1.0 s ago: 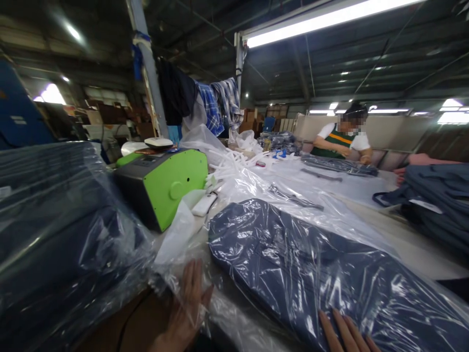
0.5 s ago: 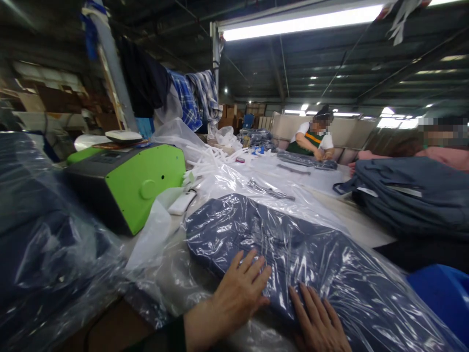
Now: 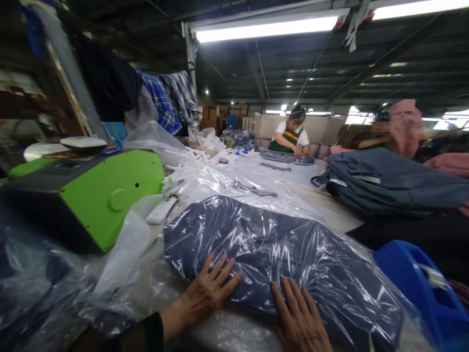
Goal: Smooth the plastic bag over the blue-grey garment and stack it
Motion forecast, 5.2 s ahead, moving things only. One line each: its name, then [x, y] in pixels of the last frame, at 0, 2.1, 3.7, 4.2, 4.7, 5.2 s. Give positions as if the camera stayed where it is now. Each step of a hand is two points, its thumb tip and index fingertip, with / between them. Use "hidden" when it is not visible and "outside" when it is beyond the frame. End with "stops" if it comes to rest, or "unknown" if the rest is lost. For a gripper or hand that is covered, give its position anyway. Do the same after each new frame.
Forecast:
left hand: [229, 289]/[242, 275] [174, 257]/[191, 250] [246, 300]/[250, 265] [248, 292]/[270, 291] [246, 272]/[264, 279] [197, 276]/[207, 278]
right hand: [271, 313]/[273, 285] outside/[347, 331] unknown

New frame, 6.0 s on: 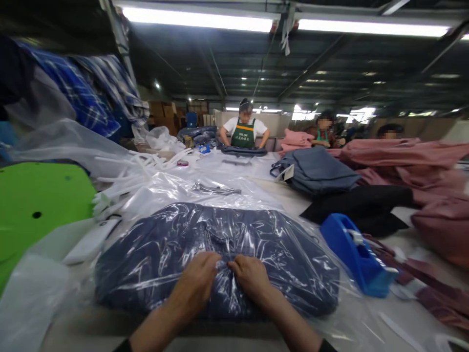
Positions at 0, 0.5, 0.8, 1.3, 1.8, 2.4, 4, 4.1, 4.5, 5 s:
blue-grey garment in clear plastic bag: [218, 256] [210, 257] [211, 259] [211, 260] [215, 256] [216, 251] [221, 247] stops
left hand: [206, 262]/[215, 257] [235, 276]/[245, 265] [237, 274]/[244, 263] [238, 272]/[241, 265] [236, 264]/[236, 269] [235, 260]/[239, 259] [287, 298]/[299, 276] [287, 298]/[298, 276] stops
right hand: [233, 259]/[234, 267] [308, 331]/[290, 302] [351, 346]/[336, 336] [346, 296]/[332, 275] [323, 261]/[331, 262] [317, 268]/[322, 268] unknown

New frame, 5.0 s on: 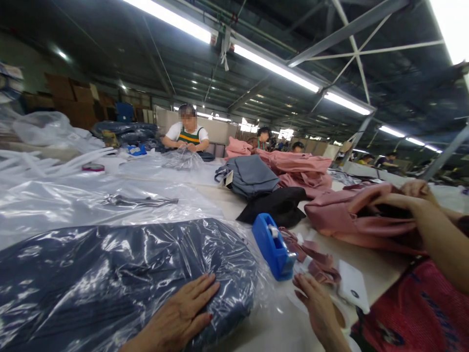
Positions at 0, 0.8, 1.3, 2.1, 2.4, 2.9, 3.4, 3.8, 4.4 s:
blue-grey garment in clear plastic bag: [132, 284] [143, 284] [144, 281] [136, 285] [134, 289] [122, 299] [107, 307] [106, 307] [116, 303]
strip of clear tape: [292, 268] [294, 265] [299, 264] [294, 266] [295, 264] [293, 272] [251, 265] [238, 256] [237, 258]
right hand: [298, 274]/[294, 277] [302, 275]/[295, 276] [305, 271]/[306, 280] [296, 275]/[297, 282] [294, 270]/[294, 277] [294, 281]/[294, 281] [252, 273]/[260, 282] [239, 264]/[242, 268] [240, 271]/[240, 257]

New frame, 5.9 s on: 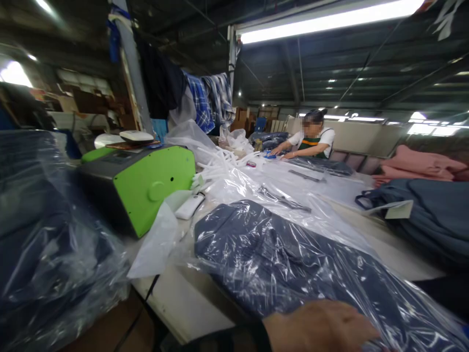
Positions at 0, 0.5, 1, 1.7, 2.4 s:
blue-grey garment in clear plastic bag: [300, 274] [302, 278] [302, 275] [299, 278] [280, 271]
left hand: outside/[378, 342] [202, 272]/[202, 269] [219, 247]/[206, 248] [223, 237]/[214, 235] [227, 250]/[236, 252]

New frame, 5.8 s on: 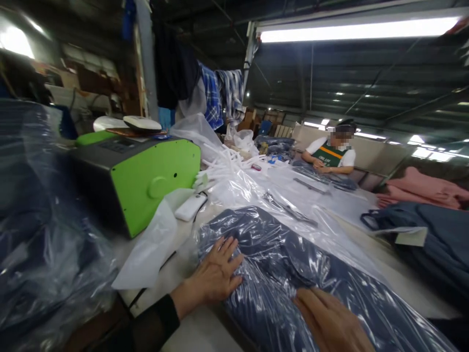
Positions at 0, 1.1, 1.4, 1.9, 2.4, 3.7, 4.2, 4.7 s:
blue-grey garment in clear plastic bag: [300, 284] [276, 269] [277, 270] [276, 270] [277, 271] [292, 280] [312, 303] [323, 308]
strip of clear tape: [294, 294] [244, 247] [244, 247] [242, 248] [244, 248] hidden hidden hidden
left hand: [241, 281]/[244, 257] [247, 281]/[250, 257] [246, 281]/[250, 257] [246, 280]/[250, 257] [246, 281]/[250, 258] [245, 278]/[249, 259] [247, 266]/[248, 251] outside/[261, 338]
right hand: [291, 292]/[287, 297] [246, 248]/[250, 253] [247, 247]/[251, 253] [239, 246]/[249, 253] [245, 248]/[249, 253] [257, 271]/[255, 261] unknown

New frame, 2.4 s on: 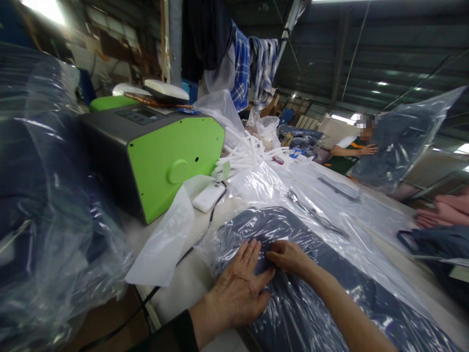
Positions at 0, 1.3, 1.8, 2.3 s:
blue-grey garment in clear plastic bag: [311, 293] [329, 309] [361, 349] outside
left hand: [271, 297]/[275, 269] [270, 294]/[274, 270] [275, 282]/[275, 261] outside
right hand: [267, 254]/[273, 262] [282, 285]/[278, 271] unknown

